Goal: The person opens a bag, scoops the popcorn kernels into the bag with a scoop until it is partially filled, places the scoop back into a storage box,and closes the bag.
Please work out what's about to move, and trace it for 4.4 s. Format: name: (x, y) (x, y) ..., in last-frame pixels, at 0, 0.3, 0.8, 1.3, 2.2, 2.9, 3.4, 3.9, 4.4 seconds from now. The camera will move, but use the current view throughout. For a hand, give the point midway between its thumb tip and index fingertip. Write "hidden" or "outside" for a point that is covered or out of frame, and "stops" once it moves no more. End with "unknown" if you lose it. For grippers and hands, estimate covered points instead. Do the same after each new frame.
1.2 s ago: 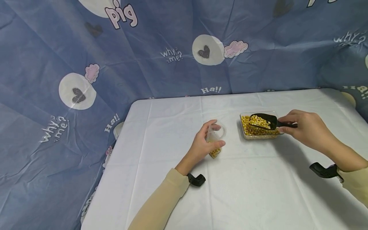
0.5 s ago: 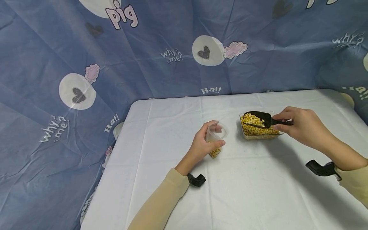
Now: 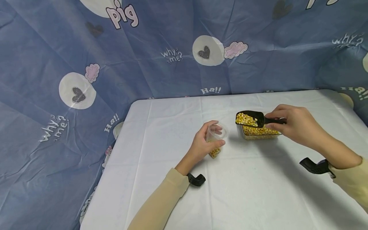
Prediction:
black plastic scoop: (256, 119) (251, 120) (241, 125) (234, 130) (230, 131) (230, 132) (228, 131) (224, 131) (223, 127)
right hand: (261, 122) (257, 124) (248, 128) (238, 132) (234, 132) (234, 132) (232, 130) (229, 130) (227, 127)

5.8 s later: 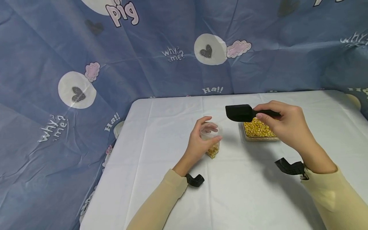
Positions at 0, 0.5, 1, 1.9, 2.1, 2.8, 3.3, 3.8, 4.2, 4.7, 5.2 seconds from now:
black plastic scoop: (246, 113) (257, 110) (269, 108) (276, 114) (278, 115) (281, 117) (277, 119) (276, 119) (271, 121) (269, 122) (267, 125)
right hand: (252, 114) (261, 109) (273, 107) (279, 111) (281, 112) (282, 114) (278, 116) (278, 115) (273, 117) (271, 119) (267, 123)

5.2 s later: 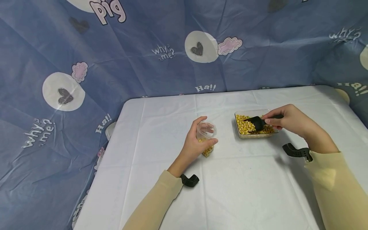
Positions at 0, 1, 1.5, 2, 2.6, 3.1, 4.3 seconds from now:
black plastic scoop: (259, 123) (259, 122) (260, 119) (260, 117) (258, 114) (255, 114) (235, 125)
right hand: (259, 120) (264, 118) (265, 116) (265, 114) (264, 111) (261, 111) (242, 121)

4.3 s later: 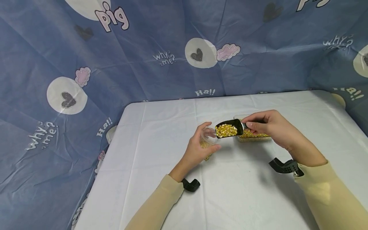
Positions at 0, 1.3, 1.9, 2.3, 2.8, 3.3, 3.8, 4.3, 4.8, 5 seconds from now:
black plastic scoop: (234, 128) (225, 133) (225, 133) (225, 132) (224, 134) (225, 132) (226, 134) (227, 137) (230, 134) (233, 133)
right hand: (241, 124) (229, 130) (229, 129) (228, 128) (225, 129) (227, 127) (230, 130) (231, 136) (235, 134) (238, 132)

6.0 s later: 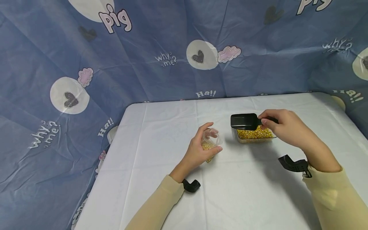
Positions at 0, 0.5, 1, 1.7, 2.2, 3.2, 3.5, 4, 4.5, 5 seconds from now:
black plastic scoop: (250, 121) (255, 120) (257, 122) (273, 125) (273, 125) (268, 129) (267, 130) (266, 130) (262, 131) (258, 130)
right hand: (255, 120) (260, 118) (260, 121) (277, 122) (279, 120) (270, 126) (270, 127) (268, 128) (265, 128) (260, 128)

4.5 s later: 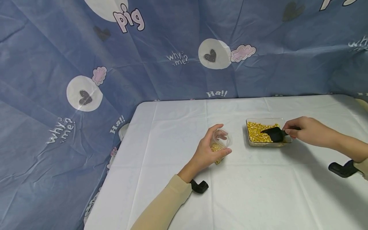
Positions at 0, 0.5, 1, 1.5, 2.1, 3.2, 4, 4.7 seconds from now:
black plastic scoop: (277, 134) (272, 133) (276, 133) (277, 131) (277, 129) (273, 125) (263, 127) (250, 132)
right hand: (279, 132) (275, 131) (279, 132) (285, 132) (285, 131) (281, 127) (269, 128) (257, 131)

